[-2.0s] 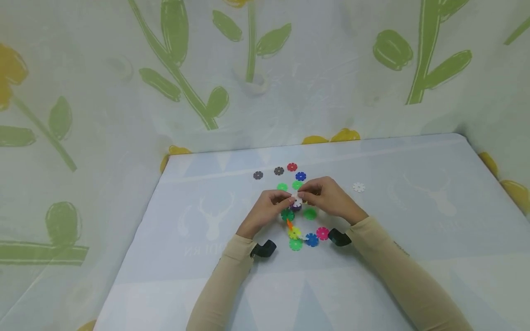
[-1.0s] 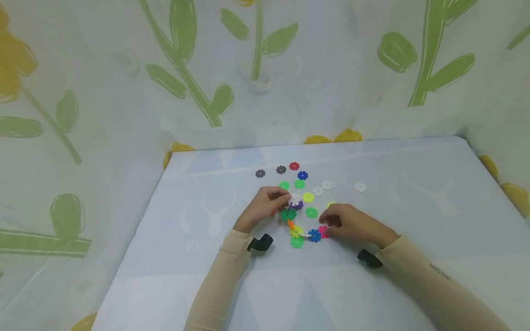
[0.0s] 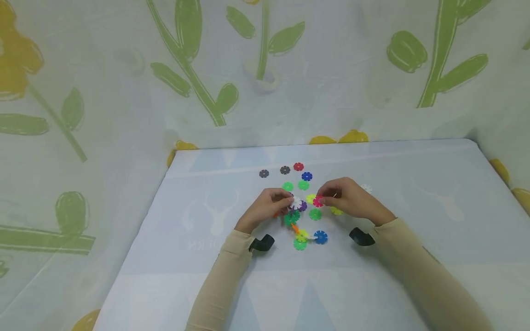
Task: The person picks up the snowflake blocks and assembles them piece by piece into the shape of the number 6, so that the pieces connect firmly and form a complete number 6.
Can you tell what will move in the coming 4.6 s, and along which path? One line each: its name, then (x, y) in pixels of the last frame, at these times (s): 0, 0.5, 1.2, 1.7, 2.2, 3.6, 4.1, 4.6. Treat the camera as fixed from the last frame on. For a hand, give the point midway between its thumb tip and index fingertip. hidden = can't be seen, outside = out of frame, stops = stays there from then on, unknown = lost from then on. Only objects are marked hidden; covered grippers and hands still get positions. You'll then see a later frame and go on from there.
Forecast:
multicolored snowflake block chain: (291, 220) (291, 221) (292, 223) (293, 225) (291, 226) (288, 232) stops
pink snowflake block: (318, 202) (307, 197) (304, 200) (302, 203) (300, 204) (294, 207) stops
brown snowflake block: (285, 170) (285, 170) (285, 170) (285, 170) (285, 170) (285, 169) (286, 172) (295, 179)
right hand: (317, 203) (306, 199) (304, 202) (303, 204) (301, 205) (284, 167) (283, 173) (292, 177)

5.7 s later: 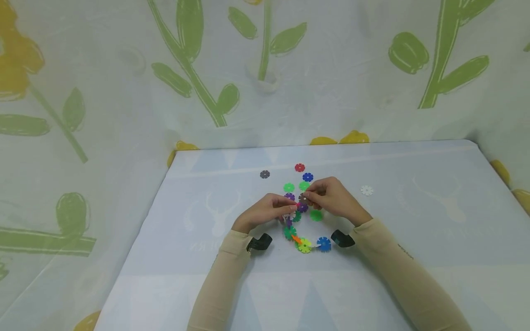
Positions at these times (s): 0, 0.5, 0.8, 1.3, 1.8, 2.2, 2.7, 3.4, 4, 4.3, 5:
multicolored snowflake block chain: (290, 234) (290, 233) (289, 234) (288, 235) (293, 235) (296, 238) (294, 241) (293, 244) stops
pink snowflake block: (296, 207) (297, 206) (297, 206) (300, 208) (298, 208) (294, 210) (289, 212) (287, 215) stops
brown snowflake block: (304, 198) (303, 200) (302, 201) (303, 204) (299, 202) (298, 202) (294, 204) stops
red snowflake block: (300, 167) (300, 167) (300, 167) (300, 167) (300, 167) (300, 167) (300, 167) (299, 168) (300, 180) (302, 195) (301, 204)
right hand: (302, 198) (300, 201) (300, 201) (300, 204) (300, 201) (297, 201) (308, 169) (297, 167) (299, 179) (303, 197) (302, 206)

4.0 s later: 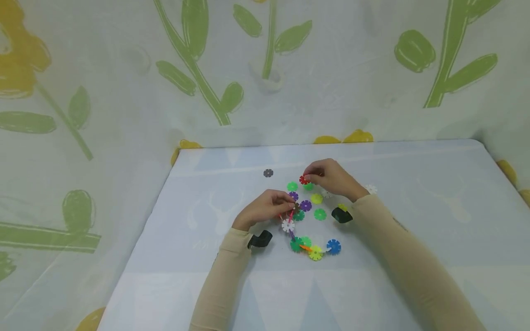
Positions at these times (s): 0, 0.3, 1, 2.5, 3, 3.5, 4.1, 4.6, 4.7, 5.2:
brown snowflake block: (296, 207) (296, 207) (297, 207) (299, 209) (296, 215) stops
red snowflake block: (304, 179) (306, 194) (304, 203) (303, 204) stops
dark blue snowflake block: (312, 176) (312, 176) (312, 176) (312, 176) (312, 176) (312, 176) (312, 175) (318, 183) (320, 186) (314, 195)
right hand: (303, 178) (306, 196) (305, 205) (304, 209) (303, 209) (315, 169) (309, 176) (315, 179) (316, 181) (314, 193)

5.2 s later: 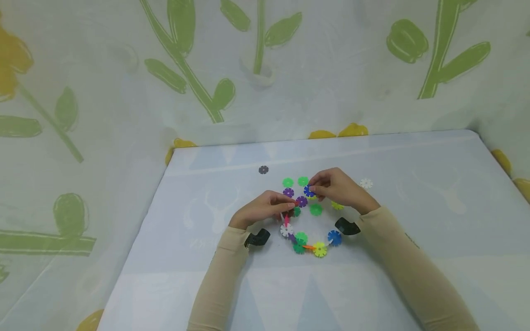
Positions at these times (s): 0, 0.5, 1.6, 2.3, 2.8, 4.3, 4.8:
multicolored snowflake block chain: (300, 246) (299, 246) (301, 246) (304, 248) (305, 249) (306, 252) (312, 251)
pink snowflake block: (287, 220) (287, 220) (289, 219) (288, 225) (286, 227) (286, 232) (291, 232)
dark blue snowflake block: (309, 191) (303, 197) (303, 200) (300, 203) (299, 202) (296, 207) (298, 203)
yellow snowflake block: (337, 205) (337, 205) (337, 205) (337, 205) (337, 205) (318, 192) (308, 197)
right hand: (309, 189) (304, 196) (303, 197) (297, 200) (329, 186) (314, 195) (309, 198)

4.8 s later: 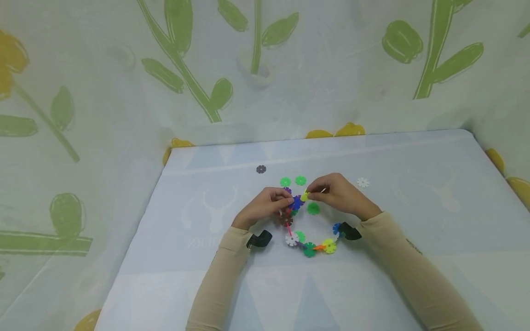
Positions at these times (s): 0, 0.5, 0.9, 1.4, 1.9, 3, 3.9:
multicolored snowflake block chain: (310, 249) (316, 248) (323, 249) stops
pink snowflake block: (289, 231) (295, 231) (299, 236) stops
brown snowflake block: (287, 220) (291, 221) (293, 226) stops

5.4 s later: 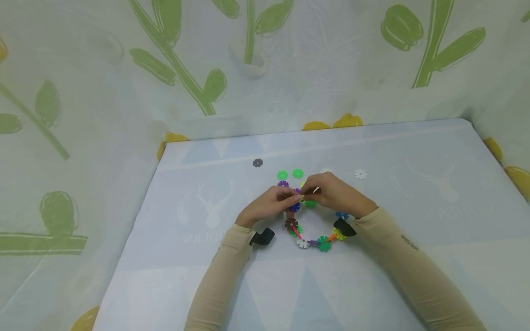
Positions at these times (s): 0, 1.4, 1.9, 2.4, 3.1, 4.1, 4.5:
pink snowflake block: (296, 234) (296, 234) (296, 234) (297, 234) (298, 236) (297, 245) (297, 244)
brown snowflake block: (291, 223) (290, 226) (290, 225) (291, 225) (292, 227) (288, 238) (288, 239)
red snowflake block: (291, 215) (290, 216) (290, 216) (291, 216) (291, 218) (283, 230) (282, 230)
dark blue snowflake block: (294, 207) (291, 208) (291, 207) (293, 207) (293, 209) (280, 220) (281, 220)
yellow snowflake block: (300, 197) (299, 198) (299, 198) (299, 198) (297, 201) (284, 211) (285, 211)
light green snowflake block: (311, 203) (310, 192) (307, 194) (306, 195) (304, 196) (289, 204) (290, 205)
left hand: (299, 201) (298, 200) (298, 200) (298, 203) (298, 203) (285, 205) (285, 205)
right hand: (301, 199) (308, 189) (303, 190) (303, 190) (300, 192) (293, 192) (294, 196)

